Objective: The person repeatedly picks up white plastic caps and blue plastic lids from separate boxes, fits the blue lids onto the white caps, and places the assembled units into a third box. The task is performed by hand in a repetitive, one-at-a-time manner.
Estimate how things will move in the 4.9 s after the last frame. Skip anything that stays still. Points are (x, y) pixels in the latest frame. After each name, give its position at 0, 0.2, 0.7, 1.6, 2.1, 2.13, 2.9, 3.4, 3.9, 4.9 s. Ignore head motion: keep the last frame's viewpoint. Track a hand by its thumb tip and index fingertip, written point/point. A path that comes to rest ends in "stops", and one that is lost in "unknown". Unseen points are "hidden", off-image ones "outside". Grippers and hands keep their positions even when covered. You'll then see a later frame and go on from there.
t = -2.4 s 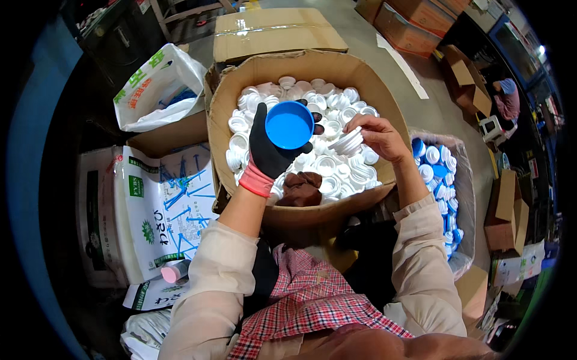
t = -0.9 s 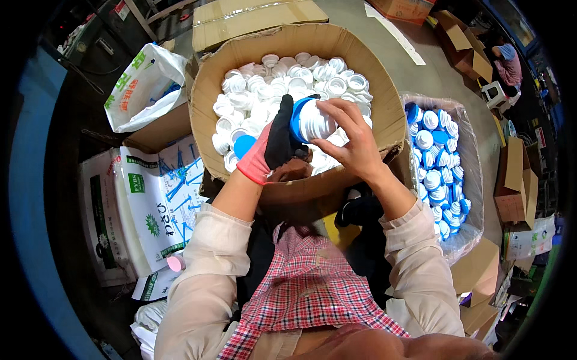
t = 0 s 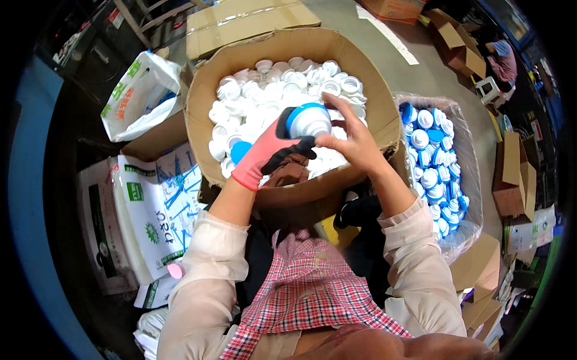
blue plastic lid: (307, 118) (311, 117) (356, 123) (454, 208) hidden hidden hidden hidden hidden hidden
white plastic cap: (311, 125) (312, 126) (353, 131) (451, 206) hidden hidden hidden hidden hidden hidden
blue plastic lid: (242, 153) (242, 153) (242, 153) (242, 153) (242, 153) (242, 153) (249, 105) (263, 106) (282, 111) (285, 103)
white plastic cap: hidden hidden hidden hidden hidden hidden hidden hidden (321, 108) (346, 107)
left hand: (312, 138)/(309, 113) (304, 136)/(308, 120) (302, 126)/(306, 114) (295, 131)/(295, 125) (226, 93)/(232, 89) (224, 94)/(230, 90) (199, 97)/(232, 86) (212, 90)/(255, 76) (252, 101)/(278, 85) (272, 103)/(287, 86)
right hand: (316, 138)/(319, 102) (324, 126)/(321, 110) (366, 135)/(366, 121) (446, 209)/(451, 209) (296, 148)/(295, 135) (280, 152)/(281, 137) (286, 100)/(286, 91) (318, 133)/(320, 129) (321, 131)/(324, 97) (348, 130)/(352, 93)

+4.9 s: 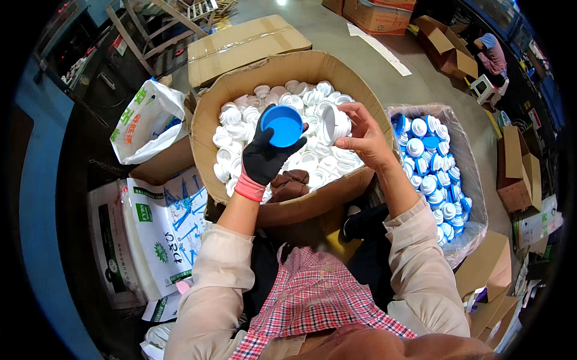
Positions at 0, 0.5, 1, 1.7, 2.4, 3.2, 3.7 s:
blue plastic lid: (281, 126) (288, 134) (293, 132) (285, 134) (448, 195) hidden hidden
white plastic cap: (333, 124) (296, 135) (295, 138) (297, 141) (447, 192) hidden hidden
left hand: (267, 126)/(280, 110) (299, 149)/(287, 120) (285, 146)/(284, 118) (284, 146)/(288, 132) (311, 147)/(312, 145) (302, 164)/(303, 152) (308, 203)/(300, 186)
right hand: (335, 144)/(337, 110) (296, 156)/(304, 121) (294, 159)/(302, 124) (303, 156)/(307, 123) (445, 190)/(456, 189) (406, 193)/(406, 188) (331, 203)/(330, 184)

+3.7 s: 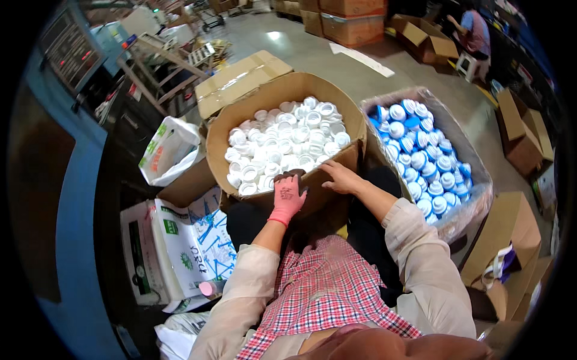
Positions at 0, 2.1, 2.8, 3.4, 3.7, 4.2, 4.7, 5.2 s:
blue plastic lid: hidden hidden (211, 235) (211, 235) (219, 223) (210, 202) (198, 143) (248, 132)
blue plastic lid: hidden hidden (208, 207) (208, 207) (208, 207) (219, 207) (223, 166) (235, 162)
brown cloth: (293, 175) (293, 175) (293, 175) (293, 175) (293, 175) (293, 175) (295, 190) (275, 142)
left hand: (305, 190)/(296, 176) (299, 193)/(290, 178) (212, 257)/(209, 257) (237, 242)/(225, 241) (238, 236)/(230, 237) (214, 211)/(212, 216) (216, 177)/(213, 172) (262, 137)/(265, 132)
right hand: (324, 186)/(320, 171) (350, 178)/(350, 172) (320, 177)/(319, 175) (287, 178)/(284, 173) (283, 180)/(282, 177) (284, 179)/(282, 177) (302, 197)/(290, 189) (277, 149)/(276, 133)

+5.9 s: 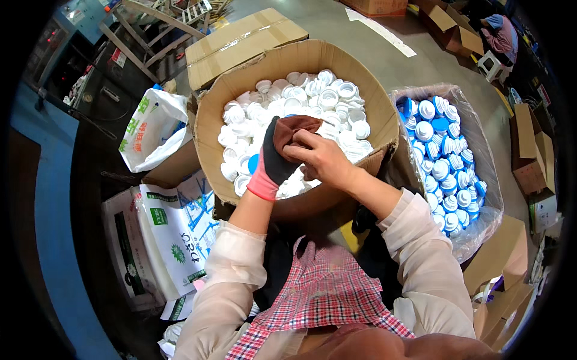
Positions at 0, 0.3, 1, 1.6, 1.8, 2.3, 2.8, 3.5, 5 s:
blue plastic lid: (290, 133) (294, 152) (293, 179) stops
blue plastic lid: (256, 165) (256, 165) (256, 165) (261, 168) (271, 152) (290, 143) (283, 158) (217, 130) (242, 147)
brown cloth: (296, 135) (303, 141) (328, 156) (322, 157) (318, 155) (293, 151) (290, 145) (316, 174) (316, 174)
left hand: (311, 144)/(312, 122) (291, 136)/(301, 123) (289, 164)/(277, 149) (255, 167)/(252, 157) (259, 150)/(258, 141) (296, 144)/(295, 123) (285, 138)/(292, 136) (231, 116)/(274, 102) (247, 121)/(284, 111)
right hand: (301, 158)/(288, 152) (310, 143)/(297, 135) (335, 153)/(324, 146) (328, 153)/(320, 146) (321, 152)/(314, 145) (295, 163)/(291, 151) (299, 155)/(287, 136) (347, 144)/(352, 139) (343, 152)/(329, 117)

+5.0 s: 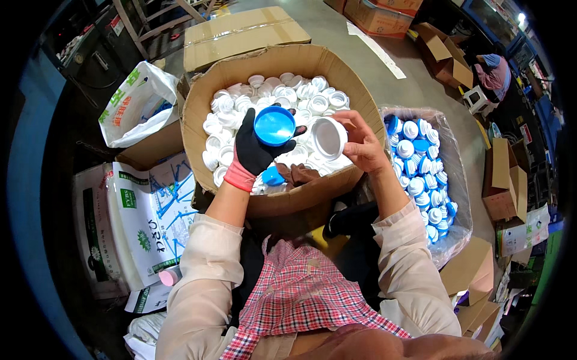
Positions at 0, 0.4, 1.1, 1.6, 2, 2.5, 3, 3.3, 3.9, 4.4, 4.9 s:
blue plastic lid: (273, 176) (273, 176) (273, 176) (273, 176) (273, 176) (273, 176) (273, 176) (273, 176) (272, 143) (239, 107) (243, 108)
blue plastic lid: (274, 126) (286, 130) (288, 132) (309, 128) (383, 142) (421, 219) hidden hidden hidden hidden hidden
white plastic cap: (328, 139) (318, 137) (300, 138) (308, 136) (367, 144) (417, 218) hidden hidden hidden hidden hidden
left hand: (247, 108)/(285, 105) (288, 132)/(294, 113) (301, 148)/(292, 115) (294, 140)/(294, 126) (293, 136)/(301, 122) (301, 135)/(306, 133) (280, 125)/(289, 121) (257, 112)/(267, 108) (259, 142)/(254, 121) (221, 113)/(233, 99) (213, 108)/(233, 97)
right hand: (342, 153)/(332, 119) (321, 157)/(322, 127) (299, 159)/(306, 124) (307, 150)/(312, 118) (371, 159)/(381, 135) (414, 218)/(427, 214) (416, 182)/(422, 175) (292, 166)/(290, 156) (274, 146)/(266, 137) (260, 191)/(258, 189) (272, 184)/(263, 178)

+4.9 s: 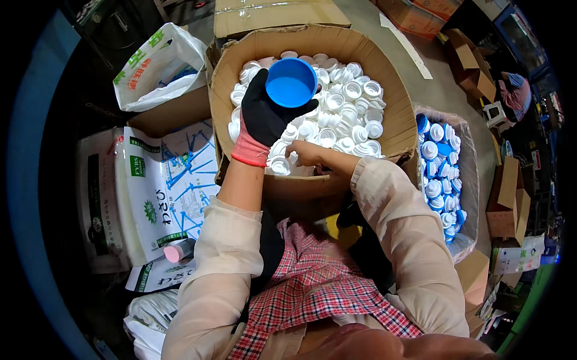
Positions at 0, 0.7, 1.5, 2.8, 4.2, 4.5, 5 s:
blue plastic lid: (291, 83) (284, 88) (334, 109) (348, 119) (350, 121) (461, 200) hidden
white plastic cap: hidden (300, 127) (378, 118) (357, 127) (355, 129) (461, 201) hidden
left hand: (261, 78)/(282, 70) (255, 74)/(285, 66) (339, 106)/(343, 90) (358, 131)/(358, 102) (343, 124)/(344, 112) (344, 131)/(342, 124) (332, 136)/(332, 131)
right hand: (297, 166)/(287, 159) (299, 130)/(302, 128) (370, 141)/(387, 101) (367, 138)/(365, 109) (378, 129)/(374, 124) (466, 206)/(464, 205) (458, 238)/(458, 239)

